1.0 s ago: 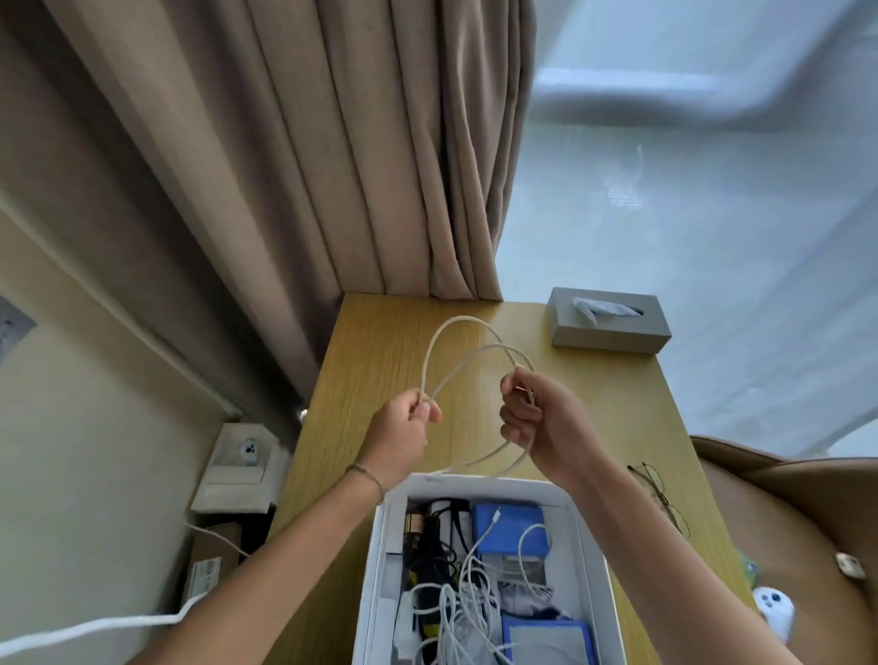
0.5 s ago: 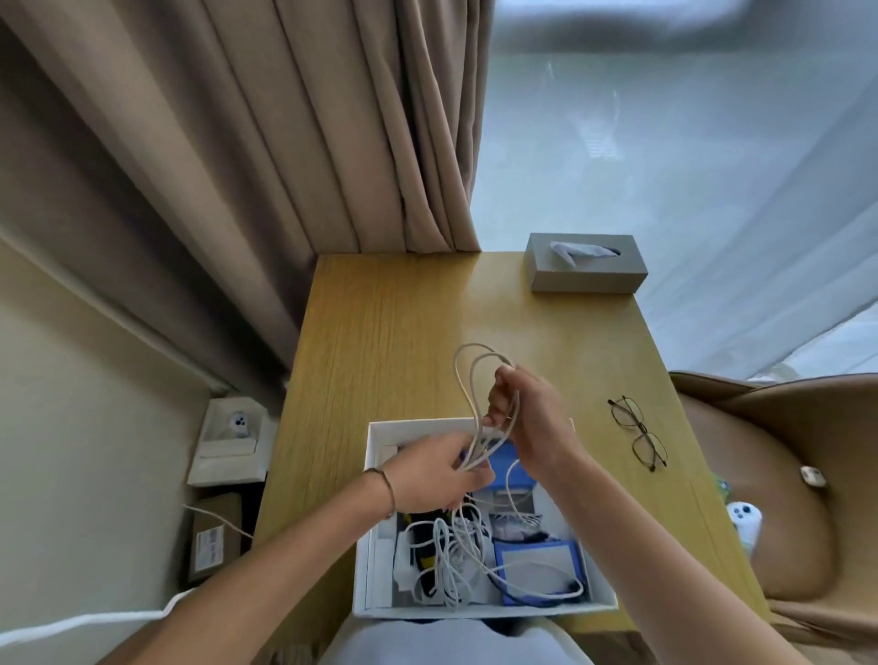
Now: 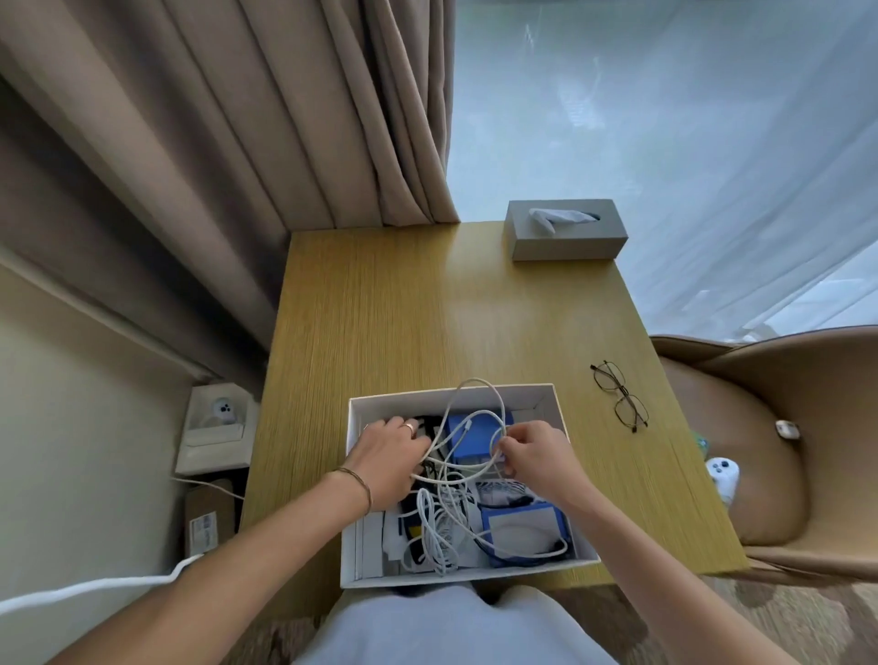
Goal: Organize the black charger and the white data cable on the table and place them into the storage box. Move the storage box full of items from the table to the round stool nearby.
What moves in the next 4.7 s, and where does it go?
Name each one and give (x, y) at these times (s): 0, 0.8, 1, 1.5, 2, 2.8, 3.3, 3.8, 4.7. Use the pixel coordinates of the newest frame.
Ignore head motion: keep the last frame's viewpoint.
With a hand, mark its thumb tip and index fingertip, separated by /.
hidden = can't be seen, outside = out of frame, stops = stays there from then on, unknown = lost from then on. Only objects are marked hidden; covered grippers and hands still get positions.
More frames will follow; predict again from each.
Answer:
white data cable: (464, 436) (458, 444) (461, 443) (461, 446) (467, 437) (485, 525) outside hidden hidden
white storage box with items: (464, 488) (464, 488) (464, 488) (463, 485) (466, 475) (454, 573) outside hidden hidden
left hand: (414, 460)/(418, 447) (375, 431)/(389, 418) (348, 444)/(329, 468) (353, 478)/(339, 512) (354, 458)/(343, 492) (361, 471)/(327, 506) outside outside unknown
right hand: (506, 441)/(496, 462) (502, 423)/(522, 455) (526, 433)/(555, 453) (559, 454)/(581, 494) (570, 458)/(587, 490) (605, 644)/outside outside unknown

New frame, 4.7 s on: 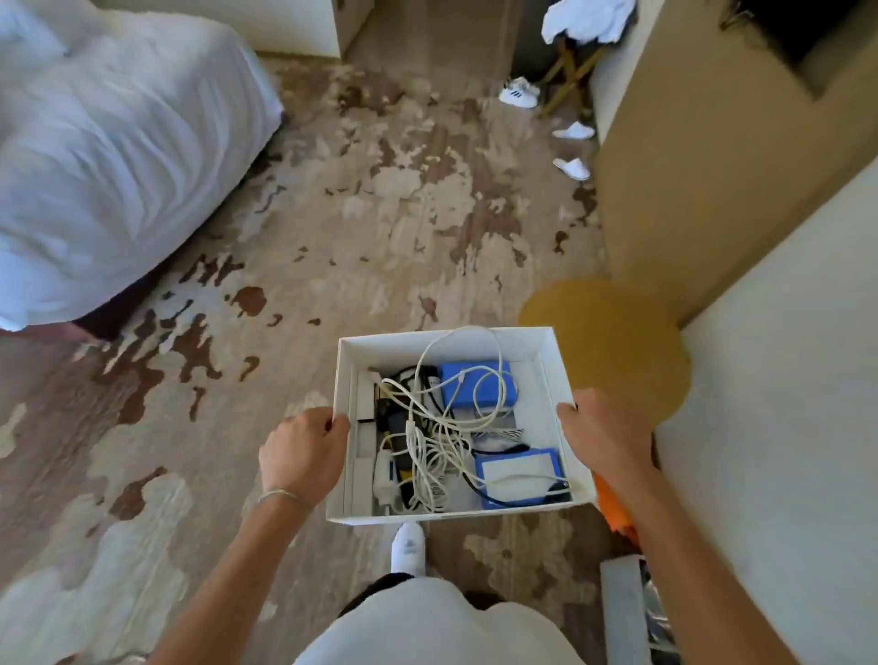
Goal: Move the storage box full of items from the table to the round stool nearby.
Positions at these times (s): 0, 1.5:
white data cable: (451, 387) (632, 312)
white storage box with items: (457, 425) (628, 324)
left hand: (338, 413)/(327, 452) (570, 301)/(559, 311)
right hand: (567, 403)/(576, 428) (688, 343)/(693, 354)

